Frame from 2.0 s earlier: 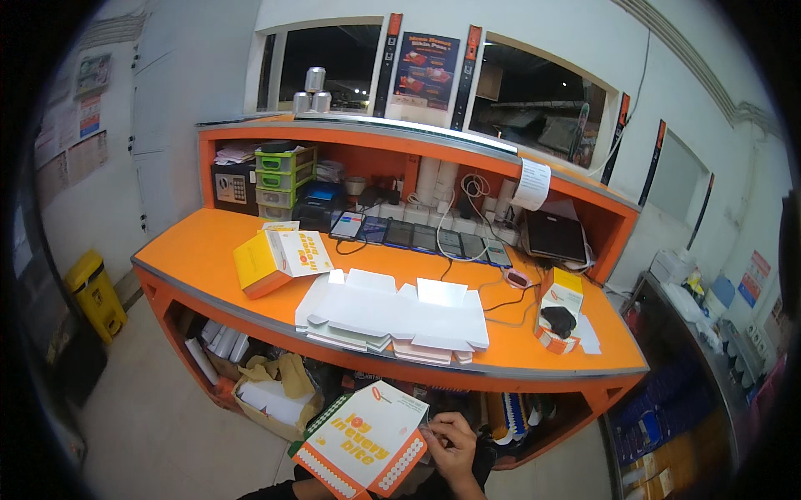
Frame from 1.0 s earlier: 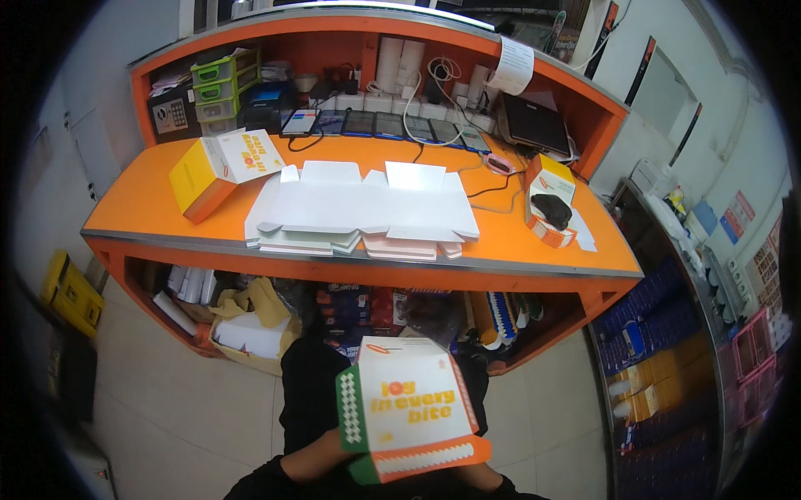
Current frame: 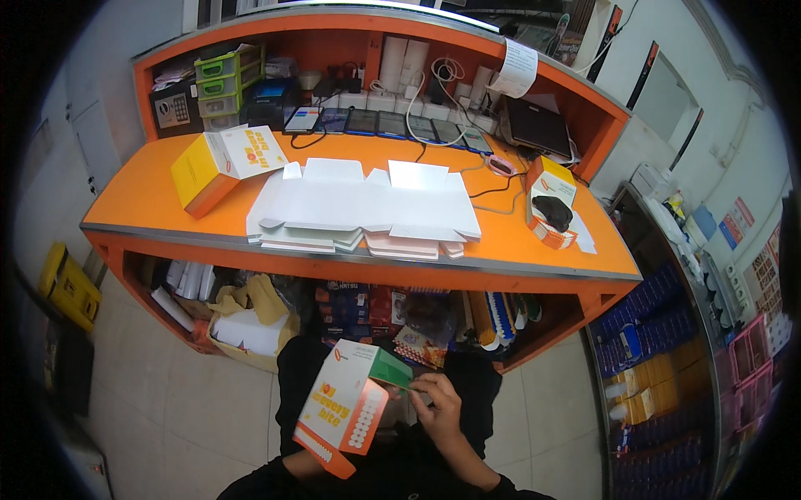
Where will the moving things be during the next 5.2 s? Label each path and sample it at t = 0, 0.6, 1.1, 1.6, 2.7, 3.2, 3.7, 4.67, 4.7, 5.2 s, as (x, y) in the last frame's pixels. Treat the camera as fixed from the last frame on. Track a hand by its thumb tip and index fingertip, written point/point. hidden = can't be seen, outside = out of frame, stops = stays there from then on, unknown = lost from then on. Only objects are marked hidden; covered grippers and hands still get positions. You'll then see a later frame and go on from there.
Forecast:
printed cardboard takeaway box: (350, 403) (362, 398) (398, 381) (405, 382) (398, 383) (387, 372) (398, 372) (368, 391) (368, 389) (362, 372)
left hand: (389, 392)/(383, 384) (399, 394)/(394, 380) (420, 420)/(419, 395) (400, 384)/(400, 378) (418, 392)/(417, 384) (408, 385)/(410, 372) (405, 423)/(415, 419) (396, 398)/(399, 397) (397, 397)/(401, 395) (397, 392)/(400, 386)
right hand: (410, 391)/(412, 386) (416, 395)/(414, 385) (419, 398)/(417, 372) (431, 394)/(423, 381) (428, 385)/(431, 378) (412, 391)/(416, 373) (472, 371)/(445, 375) (407, 401)/(410, 397) (410, 399)/(412, 394) (410, 397)/(409, 389)

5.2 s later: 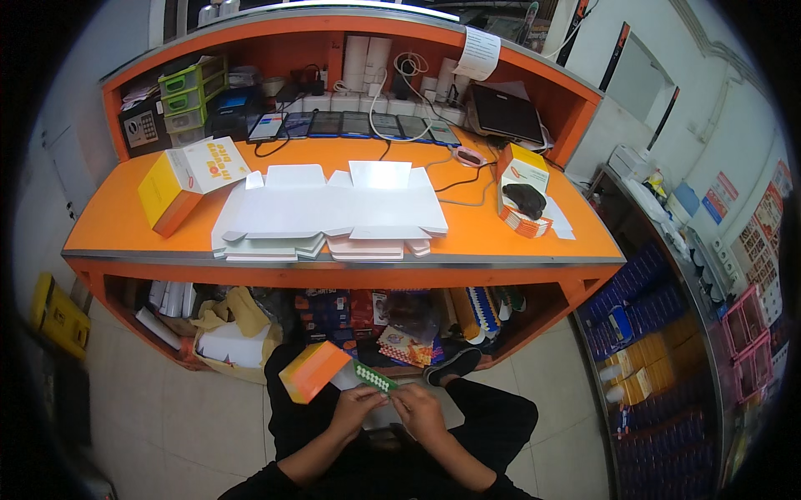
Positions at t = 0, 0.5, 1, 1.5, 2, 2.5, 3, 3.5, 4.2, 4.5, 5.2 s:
printed cardboard takeaway box: (344, 377) (407, 392) (382, 417) (402, 374) (173, 312) (291, 143) stops
printed cardboard takeaway box: (330, 204) (330, 204) (330, 204) (330, 204) (330, 204) (330, 204) (337, 201) (394, 266) (339, 355) (341, 350) (336, 366)
left hand: (382, 395)/(384, 389) (392, 397)/(395, 400) (395, 386)/(382, 387) (376, 376)/(357, 340) (162, 258)/(161, 234) (373, 222)/(368, 189) (383, 197)/(370, 199) (361, 360)/(373, 335) (327, 360)/(327, 358) (349, 387)/(345, 379) (361, 388)/(356, 371)
right hand: (394, 400)/(392, 392) (440, 384)/(458, 352) (417, 412)/(423, 378) (448, 393)/(450, 375) (403, 396)/(396, 389) (378, 405)/(371, 398) (402, 286)/(409, 269) (383, 391)/(398, 304) (373, 385)/(364, 372) (377, 389)/(378, 378) (370, 397)/(368, 372)

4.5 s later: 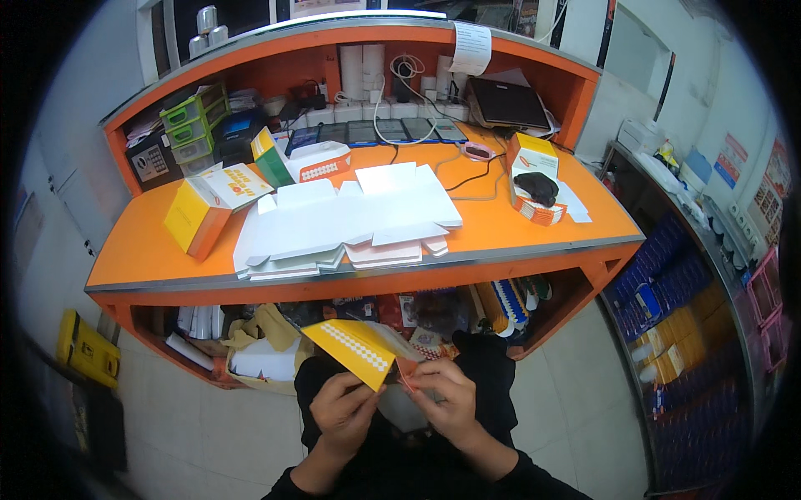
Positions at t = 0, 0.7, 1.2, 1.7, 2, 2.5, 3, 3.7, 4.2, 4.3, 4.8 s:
printed cardboard takeaway box: (369, 356) (366, 372) (389, 384) (371, 384) (360, 385) (399, 395) (346, 411) (364, 418) (358, 424) (362, 423) (360, 417)
left hand: (380, 391)/(376, 384) (392, 391)/(386, 375) (418, 406)/(416, 386) (409, 397)/(408, 384) (397, 390)/(389, 375) (410, 433)/(426, 421) (387, 414)/(371, 387) (386, 413)/(374, 398) (374, 428)/(364, 413) (375, 427)/(366, 413) (390, 419)/(382, 404)
right hand: (408, 391)/(407, 380) (402, 399)/(397, 375) (435, 377)/(427, 359) (415, 390)/(414, 381) (409, 397)/(400, 384) (441, 427)/(427, 373) (416, 408)/(401, 370) (416, 391)/(417, 384) stops

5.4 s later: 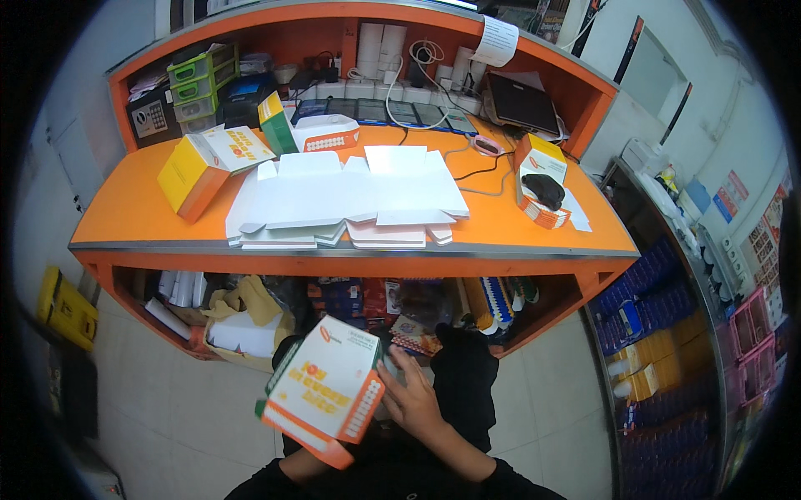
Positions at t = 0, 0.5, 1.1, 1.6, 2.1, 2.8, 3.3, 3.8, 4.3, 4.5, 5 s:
printed cardboard takeaway box: (325, 387) (356, 386) (341, 393) (339, 362) (391, 365) (353, 388) (355, 396) (348, 392) (345, 390) (350, 386) (353, 376)
left hand: (373, 403)/(367, 387) (380, 397)/(375, 382) (379, 388)/(377, 376) (381, 384)/(377, 374) (359, 378)/(374, 375) (380, 386)/(376, 380) (385, 392)/(381, 378) (385, 389)/(381, 375) (379, 383)/(376, 371) (376, 383)/(373, 369) (372, 379)/(367, 363)
right hand: (388, 385)/(383, 363) (414, 372)/(412, 357) (396, 382)/(395, 374) (390, 390)/(389, 362) (401, 386)/(383, 374) (393, 387)/(392, 380) (392, 388)/(388, 380) (394, 382)/(390, 374) (386, 381)/(383, 375) (385, 380)/(381, 373) (377, 382)/(372, 370)

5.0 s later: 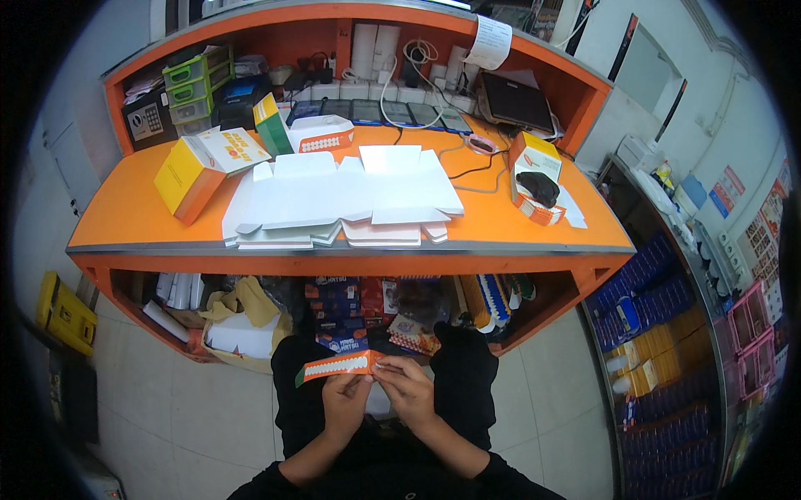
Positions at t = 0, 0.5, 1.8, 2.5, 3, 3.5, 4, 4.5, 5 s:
printed cardboard takeaway box: (350, 375) (378, 377) (346, 367) (397, 378) (380, 409) (392, 364) (243, 265) (141, 179) (141, 185)
left hand: (369, 378)/(365, 362) (381, 431)/(386, 423) (380, 383)/(383, 379) (364, 370)/(375, 372) (372, 366)/(372, 368) (364, 368)/(326, 324) (205, 325)/(204, 309) (113, 165)/(98, 182) (404, 216)/(398, 207)
right hand: (375, 381)/(370, 369) (411, 382)/(405, 372) (393, 387)/(390, 378) (412, 376)/(429, 341) (410, 397)/(410, 361) (432, 375)/(430, 359) (415, 360)/(398, 358) (392, 379)/(384, 373) (382, 388)/(373, 380)

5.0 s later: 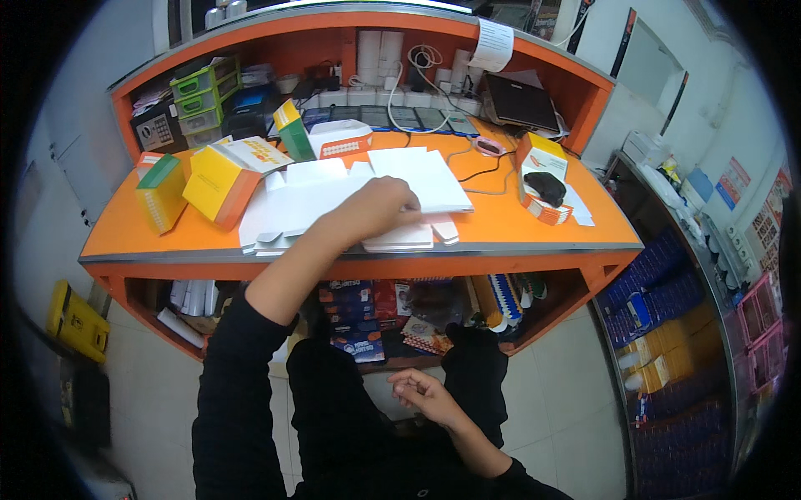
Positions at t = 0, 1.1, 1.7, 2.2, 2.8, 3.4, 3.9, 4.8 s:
printed cardboard takeaway box: (357, 194) (357, 198) (410, 142) (409, 345) (377, 355) (377, 338) (376, 349) (371, 355)
left hand: (416, 220)/(410, 211) (414, 198)/(404, 205) (367, 192)/(362, 181) (375, 354)/(377, 349) (405, 369)/(404, 355) (388, 367)/(390, 342) (407, 373)/(405, 362) (391, 366)/(388, 354)
right hand: (398, 388)/(389, 380) (425, 235)/(428, 217) (413, 322)/(440, 217) (417, 369)/(405, 354) (417, 362)/(421, 352) (406, 372)/(402, 340) (442, 352)/(435, 345) (420, 373)/(408, 362)

